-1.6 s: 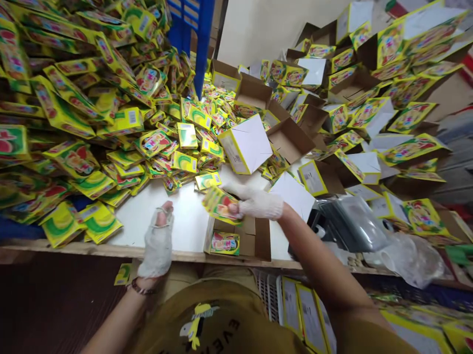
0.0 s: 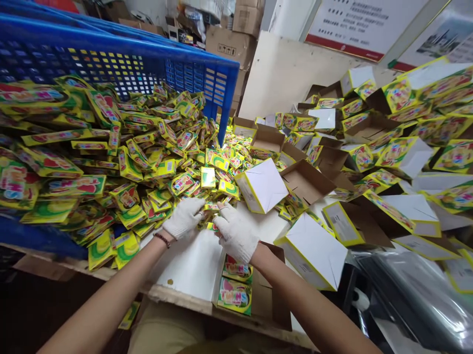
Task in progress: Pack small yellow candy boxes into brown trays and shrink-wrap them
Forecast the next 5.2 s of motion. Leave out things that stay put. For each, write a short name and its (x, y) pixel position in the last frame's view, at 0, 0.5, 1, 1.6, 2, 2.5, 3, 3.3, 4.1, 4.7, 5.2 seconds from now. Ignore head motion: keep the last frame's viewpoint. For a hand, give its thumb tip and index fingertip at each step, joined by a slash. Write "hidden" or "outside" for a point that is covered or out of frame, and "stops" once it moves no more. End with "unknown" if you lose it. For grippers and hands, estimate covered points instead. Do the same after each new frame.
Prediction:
stack of yellow candy boxes: (214, 222) (187, 249) (192, 244) (199, 237) (247, 247) (240, 251) (241, 250) (240, 247) stops
left hand: (203, 211)/(204, 212) (181, 190)/(179, 186) (160, 234)/(170, 230) (166, 237)/(178, 223) (254, 297)/(250, 274) (250, 299)/(245, 275) (250, 298)/(244, 274) (250, 298)/(244, 272) (242, 274)/(243, 254) (204, 247)/(203, 233) (150, 244)/(148, 237)
right hand: (218, 233)/(212, 225) (186, 254)/(182, 238) unknown

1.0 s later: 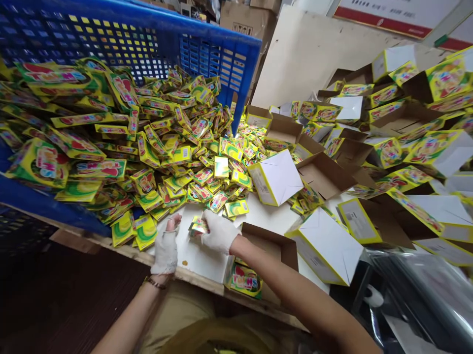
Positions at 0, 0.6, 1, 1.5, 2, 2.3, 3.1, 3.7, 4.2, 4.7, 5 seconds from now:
stack of yellow candy boxes: (206, 230) (214, 224) (260, 237) (252, 240) (253, 239) (252, 236) stops
stack of yellow candy boxes: hidden hidden hidden hidden hidden hidden hidden hidden (170, 230) (209, 243) (203, 232)
left hand: (176, 218)/(185, 215) (183, 222)/(193, 209) (265, 284)/(261, 262) (261, 286)/(256, 263) (261, 285)/(255, 262) (260, 284)/(255, 260) (255, 261)/(256, 243) (218, 233)/(216, 220) (168, 227)/(165, 221) (151, 206)/(149, 206) (186, 231)/(188, 234)

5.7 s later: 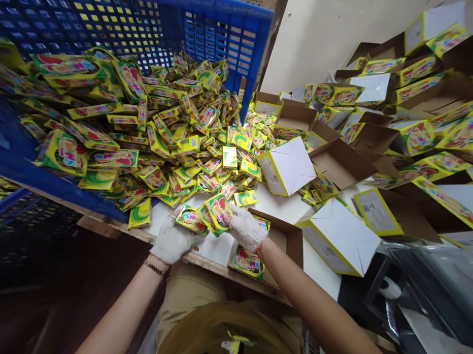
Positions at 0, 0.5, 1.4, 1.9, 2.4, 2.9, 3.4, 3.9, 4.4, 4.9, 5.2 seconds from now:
stack of yellow candy boxes: (218, 212) (200, 230) (257, 211) (288, 266) (282, 270) (283, 274) (276, 273) (285, 270) stops
yellow candy box: (246, 198) (246, 198) (246, 198) (246, 198) (246, 198) (246, 198) (246, 198) (243, 192) (284, 243) stops
left hand: (182, 206)/(203, 208) (198, 214)/(195, 216) (215, 224)/(220, 222) (252, 275)/(252, 274) (258, 273)/(263, 274) (257, 271)/(256, 274) (252, 268)/(262, 264) (241, 197)/(237, 198) (265, 233)/(266, 224) (259, 243)/(257, 244) (231, 201)/(226, 194)
right hand: (222, 214)/(217, 209) (211, 231)/(201, 224) (253, 224)/(254, 210) (286, 273)/(282, 261) (277, 270)/(264, 258) (271, 267)/(267, 263) (277, 278)/(270, 259) (274, 242)/(271, 243) (295, 242)/(290, 237) unknown

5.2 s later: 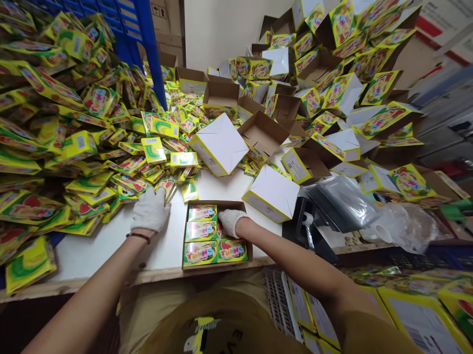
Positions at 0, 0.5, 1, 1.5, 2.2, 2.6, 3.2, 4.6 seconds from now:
brown cardboard tray: (217, 235) (217, 235) (217, 235) (217, 235) (215, 229) (214, 230) (206, 232) (205, 235)
yellow candy box: (166, 189) (190, 203) (234, 204) (224, 209) hidden hidden hidden hidden
left hand: (170, 202)/(163, 195) (181, 210)/(180, 207) (217, 233)/(217, 221) (216, 228)/(214, 221) (228, 212)/(233, 205) (230, 210)/(232, 204) (224, 221)/(231, 216) (228, 227)/(231, 220)
right hand: (228, 232)/(223, 222) (216, 195)/(216, 197) (241, 208)/(239, 203) (234, 208)/(228, 204) (237, 221)/(236, 201) (236, 223)/(236, 202) (235, 235)/(235, 211) (236, 236)/(234, 214)

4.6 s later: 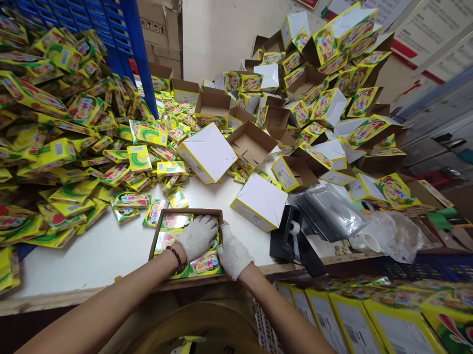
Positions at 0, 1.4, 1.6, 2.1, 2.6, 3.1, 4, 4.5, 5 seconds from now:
yellow candy box: (155, 212) (169, 210) (189, 210) (207, 239) hidden hidden (205, 240) stops
yellow candy box: (132, 200) (132, 200) (134, 199) (140, 198) (181, 222) (192, 224) (208, 218) (205, 221) hidden
left hand: (213, 236)/(217, 229) (159, 228)/(154, 210) (148, 211)/(153, 204) (144, 203)/(131, 202) (183, 223)/(182, 210) (191, 233)/(182, 212) (189, 240)/(193, 229) (188, 242)/(192, 229) (213, 239)/(222, 226)
right hand: (220, 246)/(221, 222) (178, 215)/(176, 215) (182, 208)/(180, 204) (211, 242)/(206, 232) (209, 242)/(201, 230) (201, 221)/(196, 223) (213, 222)/(207, 214) (209, 220)/(208, 218) (224, 211)/(220, 206)

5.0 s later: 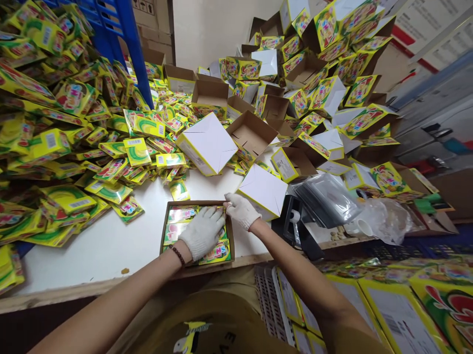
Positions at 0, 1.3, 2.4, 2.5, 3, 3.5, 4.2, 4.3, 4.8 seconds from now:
yellow candy box: (128, 208) (200, 207) hidden hidden hidden hidden hidden hidden hidden
yellow candy box: (108, 191) (108, 191) (179, 211) (188, 196) (209, 207) (206, 209) hidden hidden hidden
left hand: (217, 230)/(224, 217) (192, 235)/(185, 223) (177, 212)/(180, 192) (181, 207)/(192, 206) (220, 243)/(221, 235) (219, 245)/(219, 240) (213, 224)/(216, 218) (216, 225)/(222, 214) (218, 237)/(226, 223)
right hand: (226, 203)/(221, 198) (201, 203)/(195, 190) (199, 208)/(185, 197) (206, 202)/(198, 194) (216, 205)/(209, 202) (215, 208)/(212, 205) unknown

